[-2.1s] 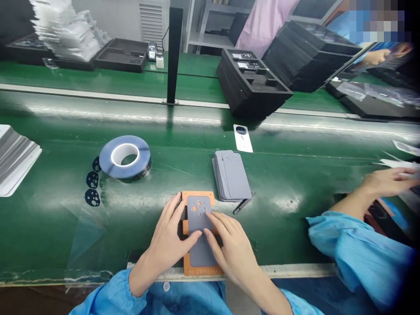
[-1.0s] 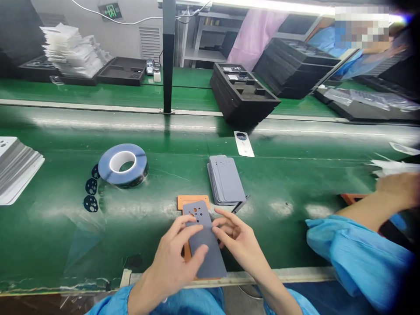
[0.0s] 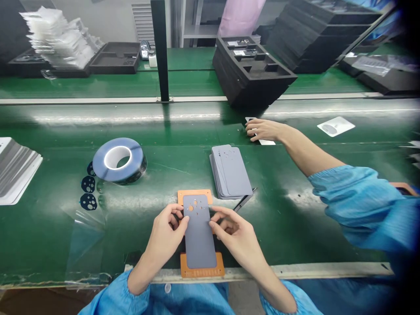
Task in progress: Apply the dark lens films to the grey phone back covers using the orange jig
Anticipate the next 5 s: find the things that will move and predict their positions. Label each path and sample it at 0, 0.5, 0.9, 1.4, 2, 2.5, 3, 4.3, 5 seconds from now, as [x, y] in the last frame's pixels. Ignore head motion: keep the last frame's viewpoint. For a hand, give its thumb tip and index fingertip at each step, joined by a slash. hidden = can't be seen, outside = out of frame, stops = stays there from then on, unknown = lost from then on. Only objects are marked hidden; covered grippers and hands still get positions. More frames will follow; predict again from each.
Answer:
grey and white phone back cover: [199, 231] [201, 229] [203, 224] [200, 222] [203, 223] [207, 238] [209, 239] [211, 223] [206, 266]
left hand: [185, 217]/[183, 212] [184, 217]/[183, 212] [195, 248]/[201, 231] [201, 253]/[205, 230] [196, 251]/[203, 230] [185, 232]/[185, 219] [185, 221]/[187, 213] [182, 203]/[184, 213] [181, 226]/[191, 234]
right hand: [210, 220]/[210, 209] [213, 219]/[208, 211] [215, 218]/[203, 199] [206, 222]/[191, 204] [209, 221]/[200, 204] [209, 240]/[204, 216] [211, 241]/[209, 214] [200, 250]/[198, 239] [197, 227]/[193, 221]

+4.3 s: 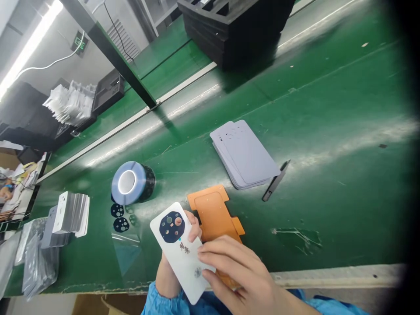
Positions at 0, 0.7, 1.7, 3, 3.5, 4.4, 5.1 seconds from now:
grey and white phone back cover: [182, 251] outside [166, 141] [168, 133] stops
round dark lens film: [121, 225] [121, 225] [121, 225] [130, 224] [116, 226] [208, 212] [209, 211]
left hand: [180, 217]/[190, 224] [181, 244]/[203, 246] outside/[114, 297] [130, 240]/[133, 223] [124, 240]/[115, 220] [194, 216]/[194, 198] [197, 215]/[194, 199]
right hand: [208, 269]/[195, 259] [202, 240]/[199, 233] [175, 133]/[180, 126] [131, 226]/[125, 216] [120, 224]/[123, 228] [212, 211]/[218, 211] [214, 212]/[218, 211]

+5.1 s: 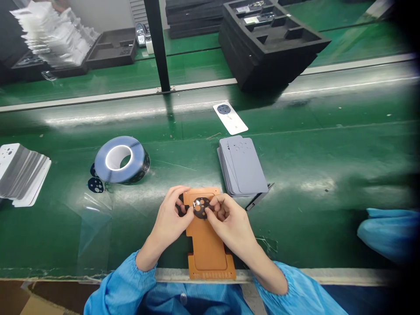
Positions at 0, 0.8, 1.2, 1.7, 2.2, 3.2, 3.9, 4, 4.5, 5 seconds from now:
grey and white phone back cover: [245, 165] [245, 165] [245, 165] [245, 165] [242, 166] [214, 239] [208, 243] [208, 241] [207, 236] [204, 232]
left hand: [189, 208]/[191, 192] [189, 207]/[191, 192] [189, 208]/[191, 193] [189, 209]/[190, 194] [187, 210]/[190, 195] [202, 248]/[182, 205] [200, 243]/[185, 210] [200, 247]/[196, 219] [207, 254]/[208, 224] [208, 253]/[207, 223]
right hand: [209, 209]/[213, 209] [209, 209]/[213, 211] [216, 210]/[220, 212] [254, 178]/[251, 170] [246, 161]/[246, 138] [226, 223]/[213, 204] [220, 223]/[202, 207] [218, 221]/[203, 203] [211, 221]/[202, 195] [211, 227]/[202, 205]

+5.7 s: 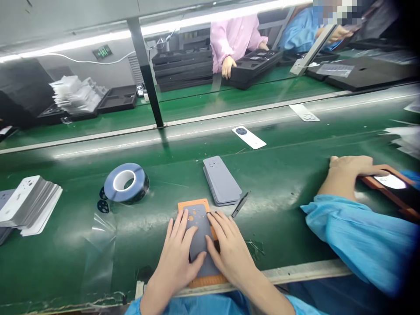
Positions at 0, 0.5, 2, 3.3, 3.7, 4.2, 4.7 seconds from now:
grey and white phone back cover: [200, 240] [188, 248] [212, 149] stops
round dark lens film: [103, 207] [103, 207] hidden hidden [190, 218] [192, 222] [193, 216]
blue film roll with clear backing strip: [126, 183] [126, 183] [130, 189] [128, 174] stops
left hand: [197, 249]/[198, 232] [174, 231]/[179, 225] [118, 246]/[115, 214] [89, 253]/[88, 232] [155, 224]/[153, 218] [182, 217]/[180, 216] [184, 217]/[181, 217]
right hand: [210, 234]/[205, 215] [204, 255]/[194, 233] [134, 211]/[130, 211] [153, 214]/[157, 218] [197, 218]/[197, 221] [200, 219]/[194, 218] [202, 216]/[196, 216]

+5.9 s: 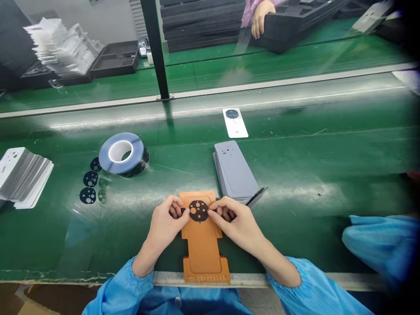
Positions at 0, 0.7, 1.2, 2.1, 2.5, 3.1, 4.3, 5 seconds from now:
grey and white phone back cover: [236, 170] [236, 170] [244, 167] [200, 242] [200, 246] [201, 240] [203, 237] [172, 252]
round dark lens film: [198, 211] [198, 212] [197, 213] hidden hidden hidden hidden [171, 225]
left hand: [187, 211]/[182, 210] [185, 211]/[193, 202] [178, 210]/[183, 200] [200, 220]/[201, 206] [205, 221]/[206, 207] [197, 242]/[180, 202] [197, 241]/[198, 212] [171, 237]/[175, 223]
right hand: [211, 210]/[211, 212] [244, 186]/[241, 181] [257, 173]/[260, 171] [214, 250]/[218, 208] [213, 237]/[207, 202] [216, 230]/[199, 202] [211, 236]/[197, 214] [199, 264]/[190, 239]

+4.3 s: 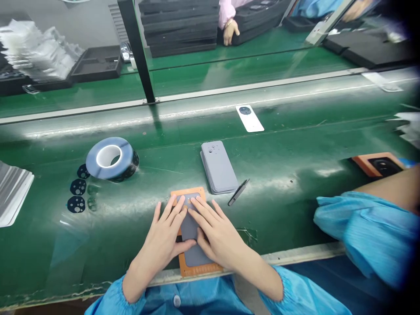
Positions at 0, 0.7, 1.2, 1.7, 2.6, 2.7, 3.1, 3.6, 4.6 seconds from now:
grey and white phone back cover: [196, 230] [167, 248] [164, 143] [157, 128] stops
round dark lens film: hidden [165, 221] [157, 128] [157, 120] stops
round dark lens film: [76, 204] [76, 204] [76, 204] [83, 210] [101, 226] [131, 234] [186, 213] [187, 208] [189, 207]
left hand: [191, 236]/[190, 209] [166, 234]/[169, 222] [107, 224]/[104, 210] unknown
right hand: [203, 229]/[189, 210] [193, 256]/[183, 233] [178, 150]/[177, 139] [152, 170]/[152, 164] [114, 224]/[112, 227] [138, 229]/[141, 231] [188, 220]/[196, 213] [192, 210]/[194, 206] [199, 207]/[201, 207]

